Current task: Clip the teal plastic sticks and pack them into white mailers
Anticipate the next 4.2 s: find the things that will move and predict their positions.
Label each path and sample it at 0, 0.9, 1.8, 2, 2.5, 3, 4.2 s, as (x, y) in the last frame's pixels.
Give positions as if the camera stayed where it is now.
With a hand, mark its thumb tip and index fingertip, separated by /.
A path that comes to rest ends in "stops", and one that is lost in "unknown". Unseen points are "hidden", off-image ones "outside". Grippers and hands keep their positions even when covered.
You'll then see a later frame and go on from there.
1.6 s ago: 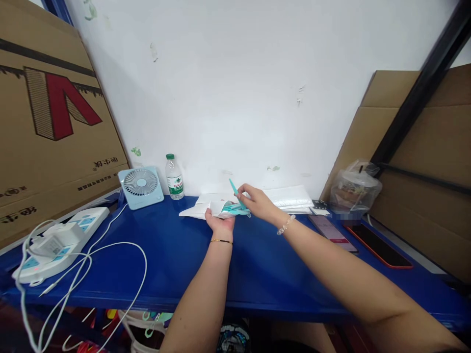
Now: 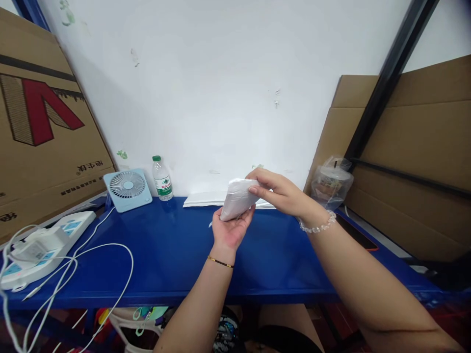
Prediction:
white bubble mailer: (238, 199) (267, 187) stops
white bubble mailer: (206, 197) (206, 197) (208, 196) (208, 198) (222, 205) (218, 197) (194, 221)
left hand: (227, 205)/(234, 196) (205, 202)/(206, 210) (206, 203)/(208, 205) (210, 198)/(214, 200) (220, 194)/(217, 192) (217, 183)/(207, 180) (231, 214)/(228, 207)
right hand: (251, 189)/(245, 189) (285, 181)/(287, 185) (230, 200)/(228, 196) (233, 196)/(230, 194) (253, 242)/(249, 210) (250, 234)/(246, 220) (267, 232)/(260, 215)

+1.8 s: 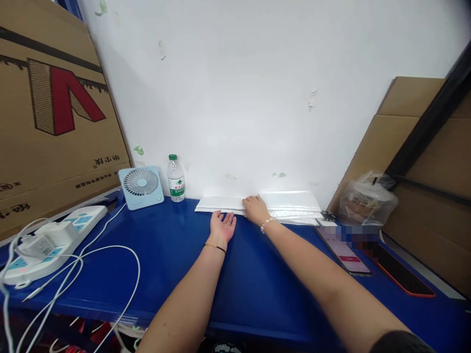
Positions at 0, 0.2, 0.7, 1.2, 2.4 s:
white bubble mailer: (224, 203) (225, 205) (246, 219) (247, 212) (210, 232)
bunch of teal plastic sticks: hidden hidden hidden (268, 244) (274, 254)
left hand: (221, 210)/(222, 212) (226, 205)/(230, 208) (242, 204)/(236, 201) (242, 192)/(228, 187) (252, 228)/(249, 219)
right hand: (247, 208)/(244, 204) (251, 206)/(247, 203) (273, 263)/(269, 224) (271, 253)/(265, 235) (292, 253)/(282, 231)

